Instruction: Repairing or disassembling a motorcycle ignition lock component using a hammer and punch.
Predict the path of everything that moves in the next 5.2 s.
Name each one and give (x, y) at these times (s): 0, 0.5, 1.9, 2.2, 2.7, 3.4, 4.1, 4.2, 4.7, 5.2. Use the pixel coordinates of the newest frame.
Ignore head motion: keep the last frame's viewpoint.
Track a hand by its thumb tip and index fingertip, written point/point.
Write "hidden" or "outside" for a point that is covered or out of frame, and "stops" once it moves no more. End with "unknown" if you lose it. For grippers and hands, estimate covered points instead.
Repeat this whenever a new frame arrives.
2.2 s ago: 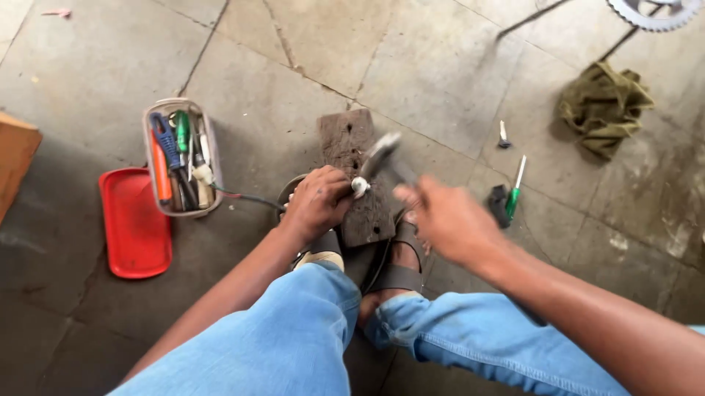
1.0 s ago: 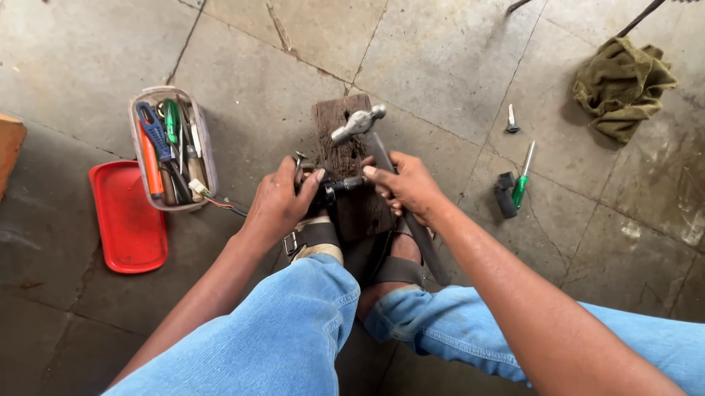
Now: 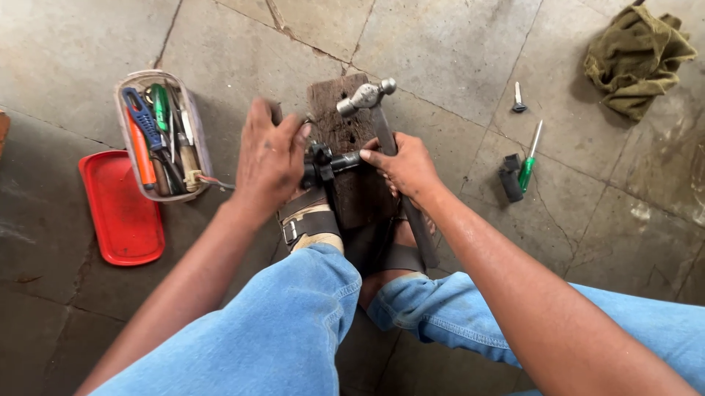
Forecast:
ball-peen hammer: (389, 148) (389, 147) (410, 174) (416, 279) (453, 158) (453, 197) stops
black ignition lock with wire: (325, 167) (336, 163) (328, 169) (326, 170) (333, 168) (334, 164) (339, 161) (337, 163) (322, 181) (339, 153)
metal punch with round flat head: (305, 122) (346, 135) (347, 159) (352, 166) (450, 131) (450, 131) (467, 77) (460, 83) (322, 143) (325, 126)
left hand: (308, 128)/(301, 122) (352, 145)/(338, 147) (345, 166)/(346, 156) (343, 174)/(354, 157) (329, 148)/(329, 133) (336, 182)/(326, 138) (339, 191)/(334, 148) (346, 179)/(335, 148) (315, 145)/(321, 142) (331, 137)/(328, 127)
right hand: (365, 154)/(368, 152) (361, 153)/(369, 153) (407, 192)/(425, 186) (412, 295)/(438, 239) (442, 164)/(465, 173) (470, 138)/(480, 132) (482, 91)/(477, 85) (454, 98)/(464, 87) (341, 155)/(339, 133) (359, 159)/(353, 140)

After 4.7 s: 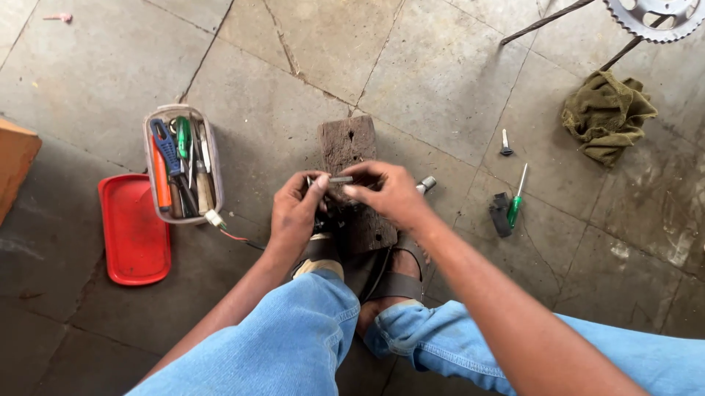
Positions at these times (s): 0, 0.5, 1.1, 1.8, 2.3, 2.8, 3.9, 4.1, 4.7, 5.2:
ball-peen hammer: (425, 187) (425, 187) (425, 187) (425, 187) (425, 187) (441, 229) (434, 179) (429, 181) (422, 185) (423, 154)
black ignition lock with wire: (331, 213) (346, 188) (356, 187) (357, 188) (356, 187) (346, 186) (349, 191) (348, 192) stops
metal punch with round flat head: (334, 180) (337, 167) (354, 168) (357, 172) (356, 169) (353, 168) (354, 174) (355, 175) (357, 177) (356, 184)
left hand: (325, 181)/(330, 178) (340, 175)/(337, 165) (351, 178)/(346, 167) (359, 182)/(354, 175) (359, 182)/(355, 177) (358, 180)/(352, 177) (356, 186)/(353, 183) (354, 187)/(352, 183) (355, 189)/(352, 185) (351, 195)/(342, 193)
right hand: (348, 190)/(347, 171) (363, 194)/(358, 177) (367, 194)/(361, 176) (365, 197)/(361, 180) (365, 195)/(362, 177) (415, 210)/(431, 200) (415, 172)/(426, 179) (407, 178)/(426, 181) (401, 180)/(418, 183) (405, 153)/(423, 155)

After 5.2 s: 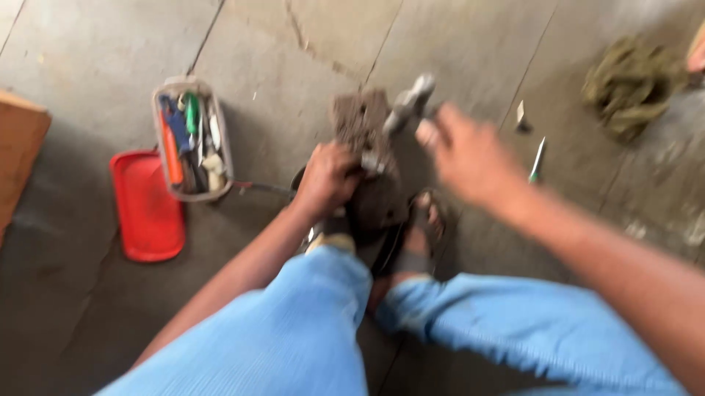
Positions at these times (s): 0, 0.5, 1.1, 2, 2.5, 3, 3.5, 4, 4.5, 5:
ball-peen hammer: (441, 130) (401, 167) (399, 164) (399, 157) (398, 153) (401, 153) (445, 176) (441, 178) (441, 171) (441, 168)
metal punch with round flat head: (369, 162) (335, 129) (335, 126) (364, 133) (366, 132) (370, 137) (372, 153) (366, 154) (362, 130) (364, 135)
left hand: (363, 175)/(353, 172) (338, 123)/(333, 136) (333, 143)/(326, 147) (366, 150)/(360, 140) (368, 146)/(360, 148) (367, 151)/(359, 153) (360, 169)/(368, 153) (351, 166)/(363, 148) (365, 144)/(358, 141) (363, 148)/(356, 149)
right hand: (420, 129)/(439, 131) (375, 173)/(385, 167) (376, 166)/(389, 166) (371, 163)/(385, 158) (371, 161)/(383, 157) (373, 160)/(384, 157) (422, 187)/(427, 160) (417, 181)/(437, 170) (423, 169)/(437, 162) (424, 162)/(439, 162)

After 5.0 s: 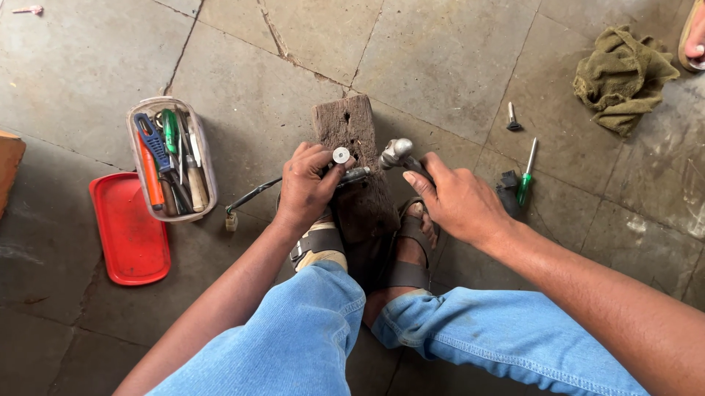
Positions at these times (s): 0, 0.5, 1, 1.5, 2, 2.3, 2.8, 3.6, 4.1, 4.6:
ball-peen hammer: (427, 181) (422, 183) (419, 184) (415, 195) (446, 169) (456, 144) (523, 181) stops
black ignition lock with wire: (344, 178) (343, 178) (342, 178) (335, 174) (334, 178) (338, 177) (383, 281) outside outside outside
metal punch with round flat head: (342, 156) (346, 165) (342, 165) (347, 163) (430, 198) stops
left hand: (347, 164)/(340, 165) (343, 174)/(344, 164) (339, 174)/(340, 166) (336, 180)/(346, 167) (343, 195)/(319, 159) (348, 203)/(332, 147) (410, 361)/(371, 202) unknown
right hand: (409, 177)/(426, 174) (401, 182)/(415, 178) (396, 185)/(411, 181) (388, 199)/(409, 183) (427, 163)/(448, 167) (450, 150)/(459, 131) (479, 328)/(410, 244) outside/(475, 333) outside/(498, 312) (561, 358)/(608, 301)

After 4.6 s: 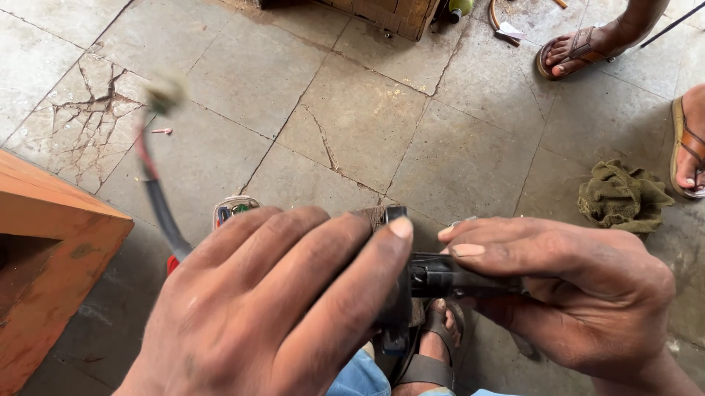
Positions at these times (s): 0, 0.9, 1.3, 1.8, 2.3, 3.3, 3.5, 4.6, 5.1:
ball-peen hammer: (468, 223) (468, 223) (468, 223) (468, 223) (468, 223) (403, 236) (405, 237) (430, 232) (434, 230)
black ignition lock with wire: (410, 277) (352, 244) (367, 257) (371, 258) (360, 264) (377, 255) (378, 258) (370, 266) (376, 252)
metal punch with round flat head: (432, 257) (432, 257) (442, 274) (441, 237) (365, 243) (369, 229) (374, 236) (387, 246) (383, 235)
left hand: (387, 297)/(401, 223) (342, 260)/(348, 223) (353, 274)/(361, 241) (358, 280)/(366, 246) (367, 259)/(370, 246) (378, 241)/(375, 239) (381, 252)/(380, 250) (384, 265)/(382, 262) (382, 258)/(376, 257)
right hand: (470, 296)/(473, 250) (436, 245)/(441, 234) (460, 285)/(452, 275) (443, 258)/(447, 253) (362, 253)/(368, 258) (394, 262)/(395, 254) (391, 260)/(394, 254) (422, 249)/(438, 260) (416, 237)/(429, 242)

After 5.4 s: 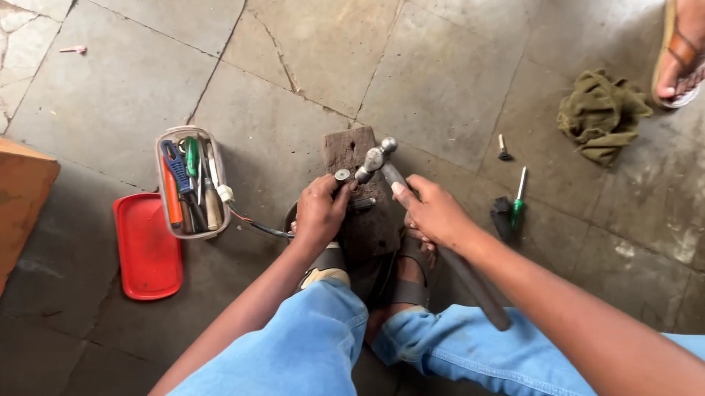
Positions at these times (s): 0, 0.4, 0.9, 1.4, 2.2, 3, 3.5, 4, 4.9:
ball-peen hammer: (413, 200) (394, 201) (399, 198) (399, 198) (393, 195) (393, 197) (404, 177) (437, 239) (437, 207)
metal punch with round flat head: (342, 177) (318, 167) (333, 202) (327, 177) (348, 181) (351, 185) (362, 201) (360, 207) (343, 178)
left hand: (350, 186)/(341, 189) (335, 170)/(340, 173) (345, 222)/(325, 201) (342, 194)/(317, 200) (357, 189)/(355, 182) (349, 197)/(353, 191) (345, 213)/(358, 200) (346, 214)/(359, 202) (348, 184)/(350, 180)
right hand: (393, 188)/(398, 201) (374, 209)/(379, 198) (373, 204)/(377, 199) (371, 205)/(373, 195) (367, 197)/(372, 192) (367, 198)/(372, 195) (387, 185)/(396, 191) (413, 247)/(418, 223) (426, 215)/(439, 205)

